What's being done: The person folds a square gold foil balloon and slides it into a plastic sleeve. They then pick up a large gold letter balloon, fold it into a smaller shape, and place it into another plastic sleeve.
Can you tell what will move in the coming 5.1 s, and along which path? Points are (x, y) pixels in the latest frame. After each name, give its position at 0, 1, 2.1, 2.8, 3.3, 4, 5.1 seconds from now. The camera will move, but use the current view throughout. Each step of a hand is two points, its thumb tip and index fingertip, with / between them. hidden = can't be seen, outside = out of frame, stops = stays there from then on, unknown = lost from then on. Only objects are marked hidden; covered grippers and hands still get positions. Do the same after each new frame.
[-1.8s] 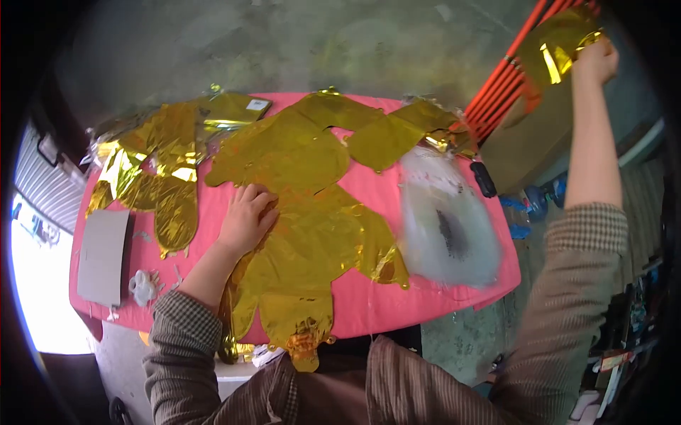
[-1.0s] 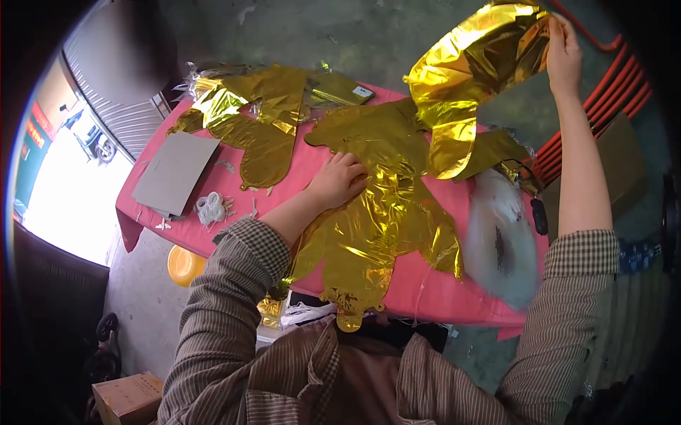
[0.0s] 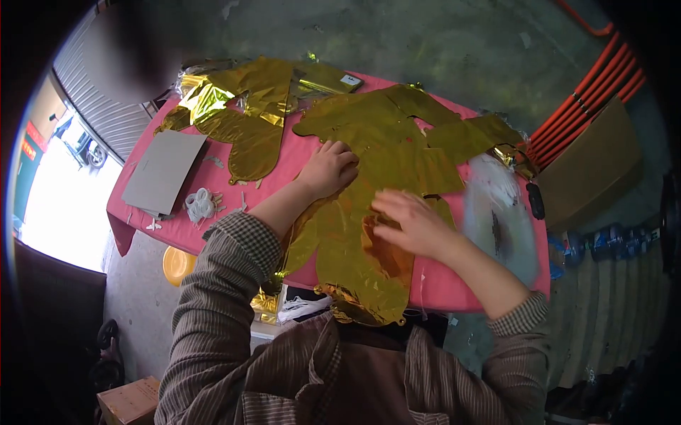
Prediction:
gold foil letter balloon: (383, 207) (364, 214) (354, 214) (353, 221) stops
stack of gold foil letter balloons: (335, 218) (324, 224) (318, 221) (318, 215) stops
left hand: (354, 172)/(355, 162) (323, 189)/(329, 183) (322, 192)/(328, 181) (354, 320)/(367, 295) (325, 303)/(335, 283) (329, 298)/(336, 285) (332, 299)/(334, 289)
right hand: (377, 234)/(374, 202) (348, 218)/(361, 179) (334, 196)/(340, 161) unknown

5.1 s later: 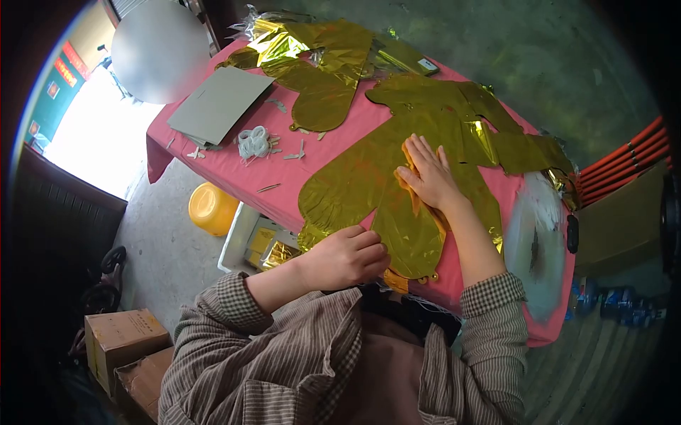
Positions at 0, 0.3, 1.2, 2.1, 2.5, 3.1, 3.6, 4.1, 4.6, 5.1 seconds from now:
gold foil letter balloon: (413, 197) (413, 197) (413, 197) (413, 197) (416, 191) (418, 196) (425, 188) (426, 192) stops
stack of gold foil letter balloons: (372, 186) (372, 186) (372, 186) (372, 186) (383, 177) (393, 190) (401, 184) (403, 186) (415, 195) (415, 198)
left hand: (373, 269)/(379, 260) (368, 269)/(383, 259) (369, 265)/(382, 254) (378, 258)/(392, 234) (424, 139)/(428, 133) (436, 137)/(435, 135) (434, 149)/(436, 137) (447, 146)/(454, 144) (451, 156)/(459, 145) (448, 153)/(455, 144)

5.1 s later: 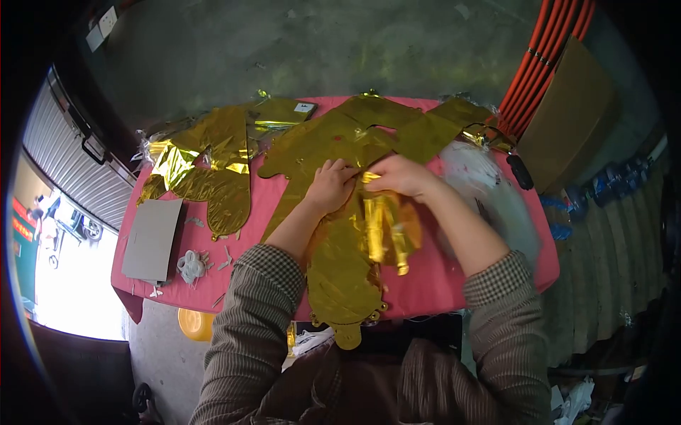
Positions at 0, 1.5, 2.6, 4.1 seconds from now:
gold foil letter balloon: (349, 236) (341, 249) (337, 249) (339, 242)
stack of gold foil letter balloons: (346, 240) (332, 251) (323, 251) (324, 246)
left hand: (353, 184)/(356, 171) (338, 180)/(344, 176) (351, 174)/(351, 157) (351, 166)/(350, 158)
right hand: (364, 188)/(366, 187) (351, 215)/(360, 185) (340, 231)/(354, 195) (341, 231)/(354, 195)

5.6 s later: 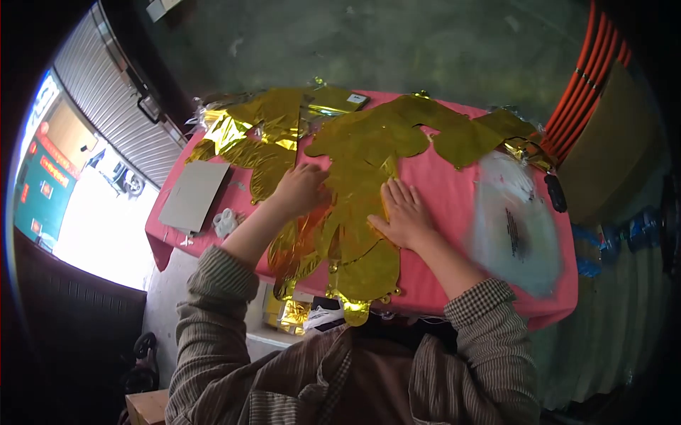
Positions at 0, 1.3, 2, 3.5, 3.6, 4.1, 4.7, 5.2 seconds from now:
stack of gold foil letter balloons: (343, 225) (361, 226) (365, 232) (363, 238) (362, 240) (362, 241) hidden hidden
left hand: (328, 192)/(328, 175) (378, 271)/(382, 241) (359, 230)/(357, 195) (347, 208)/(348, 180) (346, 208)/(348, 180) (339, 235)/(342, 208) (324, 340)/(327, 336) (320, 311)/(332, 296)
right hand: (371, 217)/(387, 183) (375, 221)/(388, 183) (393, 207)/(386, 183) unknown

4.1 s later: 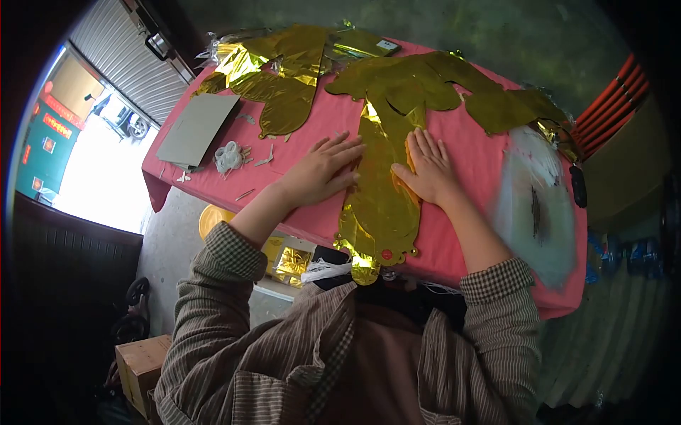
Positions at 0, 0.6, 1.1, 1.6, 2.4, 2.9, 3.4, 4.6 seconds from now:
left hand: (356, 179)/(363, 150) (327, 297)/(330, 294) (328, 263)/(343, 247) (335, 194)/(346, 187) (369, 112)/(371, 97) (366, 129)/(368, 115) (367, 131)/(370, 114) (410, 127)/(413, 117)

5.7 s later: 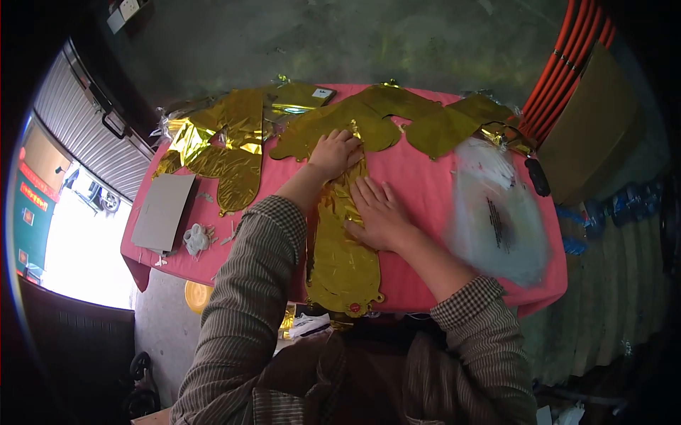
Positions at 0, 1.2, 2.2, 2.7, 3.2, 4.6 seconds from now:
gold foil letter balloon: (343, 236) (342, 236) (340, 241) (341, 230) (333, 235) (342, 186)
stack of gold foil letter balloons: (339, 239) (339, 239) (337, 245) (338, 233) (330, 240) (343, 191)
left hand: (357, 154)/(357, 142) (326, 189)/(333, 184) (305, 246)/(313, 236) (310, 233)/(317, 226) (297, 241)/(311, 232) (314, 208)/(305, 180)

